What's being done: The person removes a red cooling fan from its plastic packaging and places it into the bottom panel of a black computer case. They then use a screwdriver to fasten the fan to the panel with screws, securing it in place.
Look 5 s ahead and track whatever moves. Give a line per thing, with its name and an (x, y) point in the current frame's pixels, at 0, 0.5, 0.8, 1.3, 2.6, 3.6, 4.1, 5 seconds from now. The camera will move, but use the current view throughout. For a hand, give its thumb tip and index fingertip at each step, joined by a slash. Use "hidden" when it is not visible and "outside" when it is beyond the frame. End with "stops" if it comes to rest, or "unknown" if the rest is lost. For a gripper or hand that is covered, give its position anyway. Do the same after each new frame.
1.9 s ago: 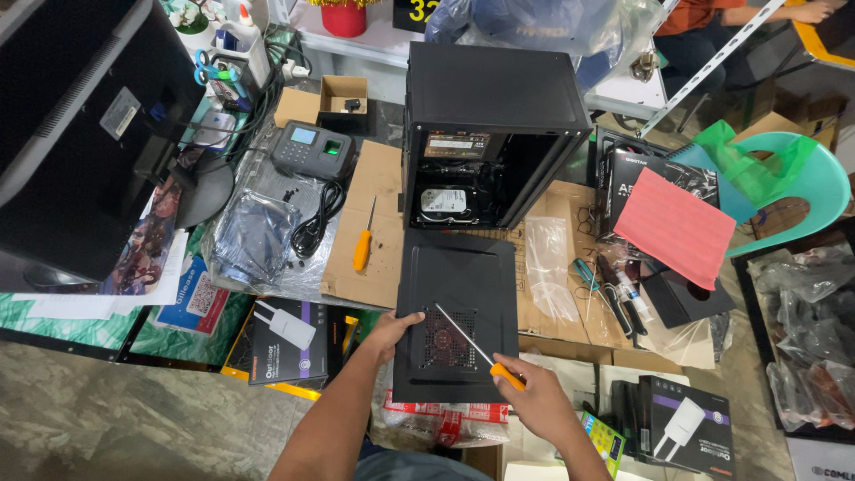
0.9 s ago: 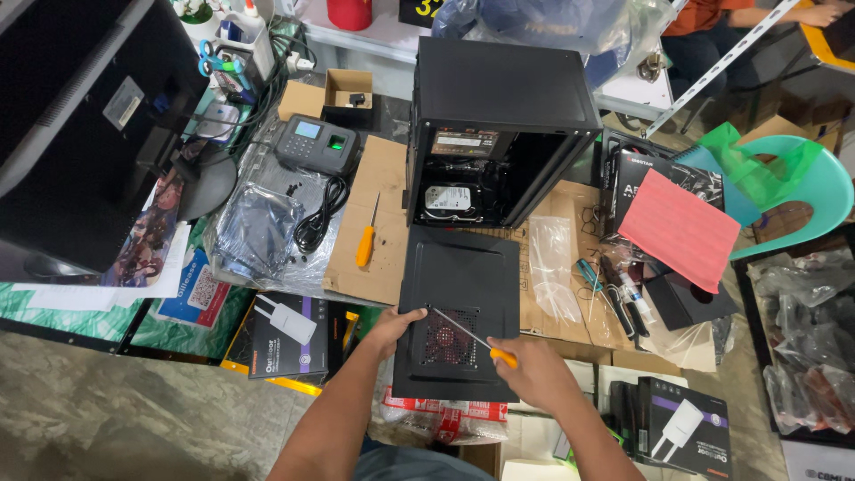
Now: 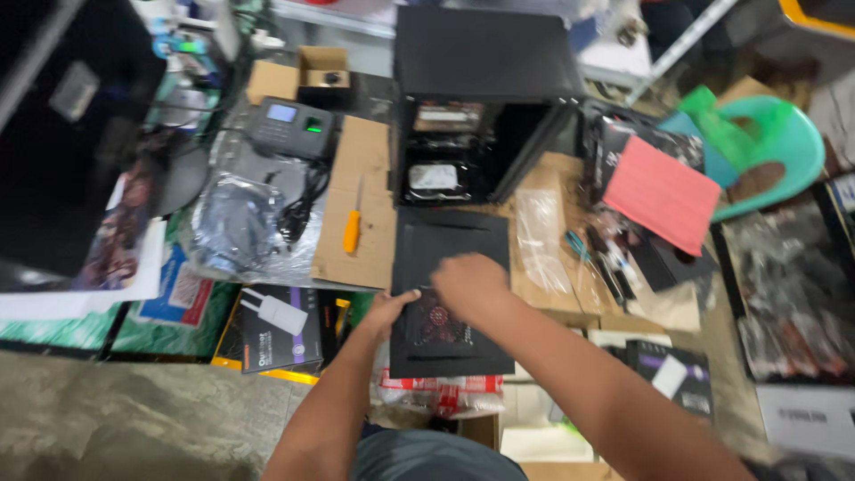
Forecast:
black case panel with red fan: (452, 294) (455, 303) (458, 298) (463, 296) (473, 304) stops
long orange-handled screwdriver: hidden hidden hidden (447, 270) (476, 280) (480, 291) stops
left hand: (418, 292)/(413, 286) (422, 294)/(419, 287) (426, 295)/(424, 288) (432, 297)/(431, 290) (446, 300)/(446, 293) stops
right hand: (452, 292)/(456, 293) (444, 287)/(439, 277) (454, 288)/(457, 286) (463, 273)/(463, 265) (487, 282)/(500, 270) (489, 291)/(496, 284) (505, 295)/(502, 269) (500, 294)/(503, 290)

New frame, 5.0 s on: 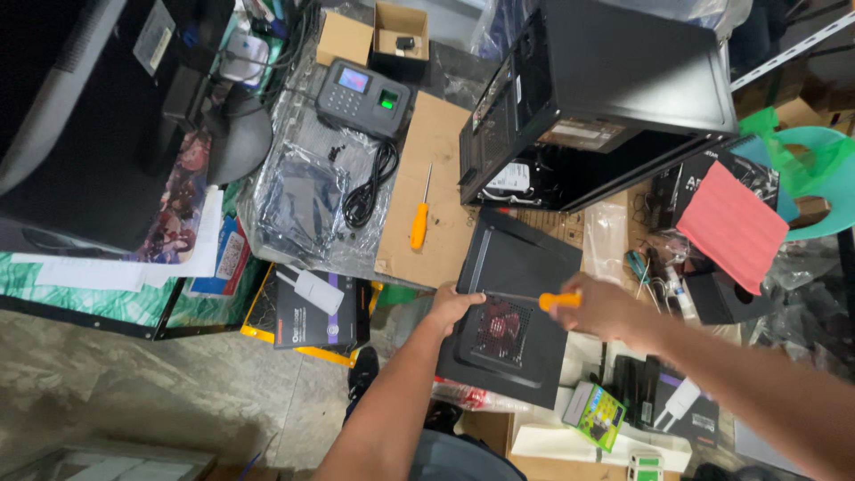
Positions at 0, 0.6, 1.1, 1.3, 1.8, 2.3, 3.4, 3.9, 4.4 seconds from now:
black case panel with red fan: (512, 306) (508, 304) (503, 303) (499, 305) (497, 303) (491, 303) (569, 313) (559, 307) (545, 297)
long orange-handled screwdriver: (537, 299) (527, 297) (519, 291) (518, 281) (511, 287) (529, 297) (616, 394) (597, 381) (577, 369)
left hand: (485, 296)/(484, 289) (482, 293)/(479, 285) (474, 293)/(470, 283) (473, 291)/(470, 283) (467, 290)/(463, 280) (463, 287)/(460, 277) (503, 319)/(520, 321) (508, 318)/(510, 316) (493, 311)/(499, 311)
right hand: (559, 307)/(559, 301) (554, 315)/(540, 300) (532, 307)/(541, 295) (528, 273)/(541, 278) (522, 295)/(528, 295) (548, 307)/(566, 308) (586, 374)/(588, 364) (571, 359)/(570, 349) (552, 350)/(552, 342)

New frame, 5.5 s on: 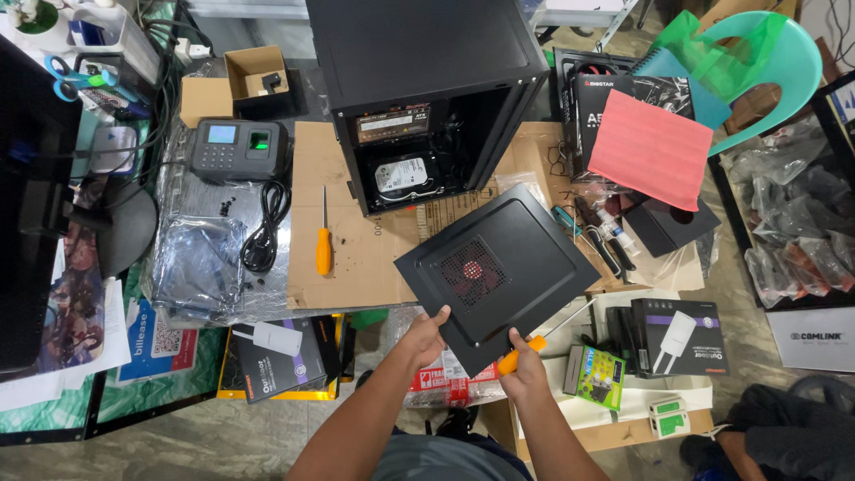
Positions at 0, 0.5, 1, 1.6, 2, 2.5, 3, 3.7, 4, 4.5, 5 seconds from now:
black case panel with red fan: (497, 275) (498, 276) (498, 277) (499, 277) (499, 277) (499, 277) (499, 280) (504, 287) (558, 275) (664, 224) (660, 214)
long orange-handled screwdriver: (545, 339) (544, 338) (542, 339) (545, 339) (543, 340) (542, 341) (541, 345) (560, 355) (633, 374) (770, 388) (773, 378)
left hand: (447, 305)/(456, 304) (448, 305)/(457, 303) (444, 301)/(460, 302) (446, 302)/(461, 302) (444, 301)/(460, 304) (443, 299)/(461, 302) (442, 305)/(465, 310) (464, 334)/(466, 323) (500, 350)/(503, 328) (557, 358)/(549, 319) (560, 350)/(551, 328)
right hand: (512, 328)/(519, 328) (512, 328)/(517, 329) (509, 328)/(514, 330) (512, 329)/(518, 332) (510, 331)/(517, 334) (509, 331)/(516, 334) (509, 334)/(512, 335) (525, 349)/(532, 345) (586, 369)/(590, 352) (684, 378)/(693, 355) (689, 368)/(693, 347)

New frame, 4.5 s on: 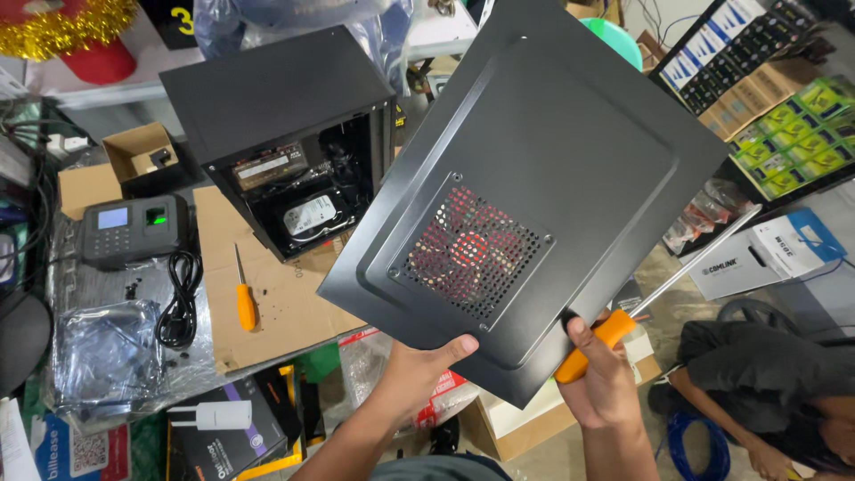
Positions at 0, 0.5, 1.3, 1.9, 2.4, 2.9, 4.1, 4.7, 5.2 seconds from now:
black case panel with red fan: (524, 200) (519, 194) (499, 261) (486, 249) (571, 324) (577, 329) (456, 261) (448, 266) (423, 281)
long orange-handled screwdriver: (637, 311) (637, 302) (615, 299) (629, 295) (685, 215) (691, 222) (518, 335) (504, 333) (453, 316)
left hand: (471, 341)/(460, 310) (471, 333)/(464, 317) (434, 281)/(439, 262) (420, 280)/(419, 261) (489, 364)/(501, 352) (489, 388)/(476, 391) (425, 290)/(424, 280) (418, 294)/(417, 285) (402, 292)/(397, 285)
right hand: (577, 325)/(580, 303) (578, 315)/(578, 297) (571, 321)/(572, 307) (581, 312)/(582, 299) (594, 285)/(593, 268) (610, 280)/(597, 277) (541, 368)/(542, 334) (527, 360)/(529, 332) (473, 327)/(464, 325)

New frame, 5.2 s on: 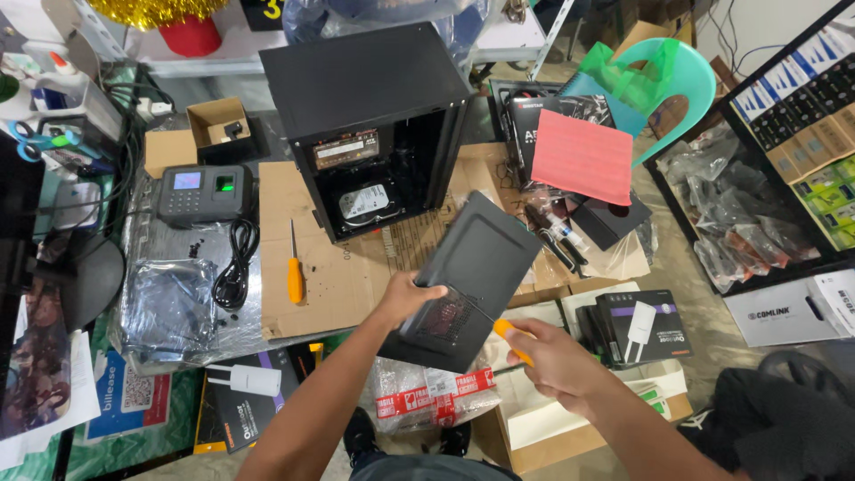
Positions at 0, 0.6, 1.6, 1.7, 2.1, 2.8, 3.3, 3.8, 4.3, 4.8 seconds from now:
black case panel with red fan: (464, 283) (456, 284) (454, 293) (454, 294) (455, 299) (455, 300) stops
long orange-handled screwdriver: (494, 322) (473, 302) (450, 278) (445, 275) (445, 277) (442, 275) (439, 272) (445, 272) (465, 277) (463, 270)
left hand: (442, 290)/(437, 284) (431, 289)/(426, 282) (424, 293)/(419, 285) (423, 292)/(417, 282) (421, 295)/(419, 291) (422, 294)/(420, 292) (422, 295)/(421, 291) (421, 296)/(420, 290) (417, 294)/(417, 293) (416, 297)/(415, 296)
right hand: (514, 335)/(503, 332) (489, 324)/(477, 292) (452, 294)/(453, 282) (449, 287)/(455, 272) (463, 291)/(450, 279) (448, 285)/(450, 264) (453, 278)/(445, 257) (452, 275)/(465, 258) (476, 273)/(484, 250) (477, 263)/(489, 246)

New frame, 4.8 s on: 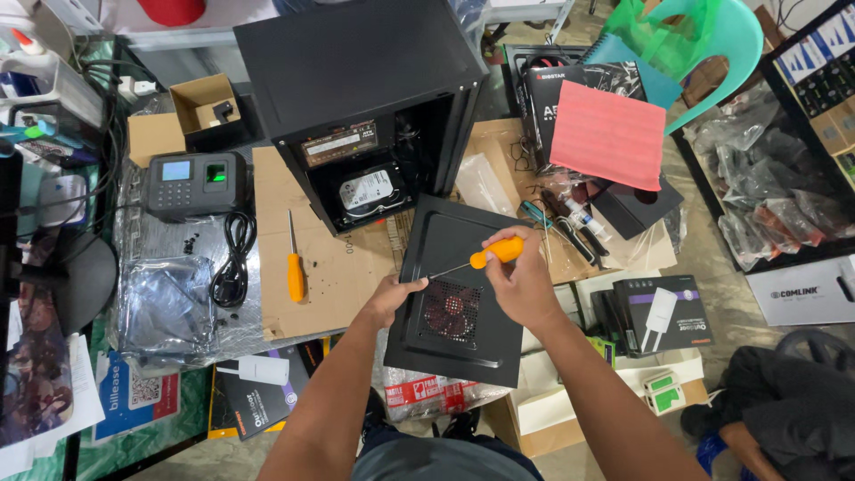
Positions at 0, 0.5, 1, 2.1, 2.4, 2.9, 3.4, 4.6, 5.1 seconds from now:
black case panel with red fan: (460, 289) (461, 290) (463, 290) (465, 287) (464, 287) (463, 286) (460, 287) (445, 304) (449, 309)
long orange-handled screwdriver: (474, 262) (479, 258) (478, 261) (475, 260) (442, 267) (433, 265) (444, 260) (507, 217) (515, 218)
left hand: (425, 283)/(424, 281) (426, 281)/(424, 276) (428, 280)/(427, 276) (430, 279)/(428, 277) (430, 279)/(429, 276) (429, 277)/(426, 271) (425, 276)/(421, 273) (405, 299)/(403, 288) (398, 314)/(402, 310)
right hand: (489, 255)/(504, 236) (498, 240)/(523, 226) (497, 245)/(520, 234) (495, 241)/(520, 231) (445, 258)/(476, 248) (451, 264)/(428, 240) (464, 264)/(448, 243) (513, 247)/(526, 231) (522, 357)/(501, 357)

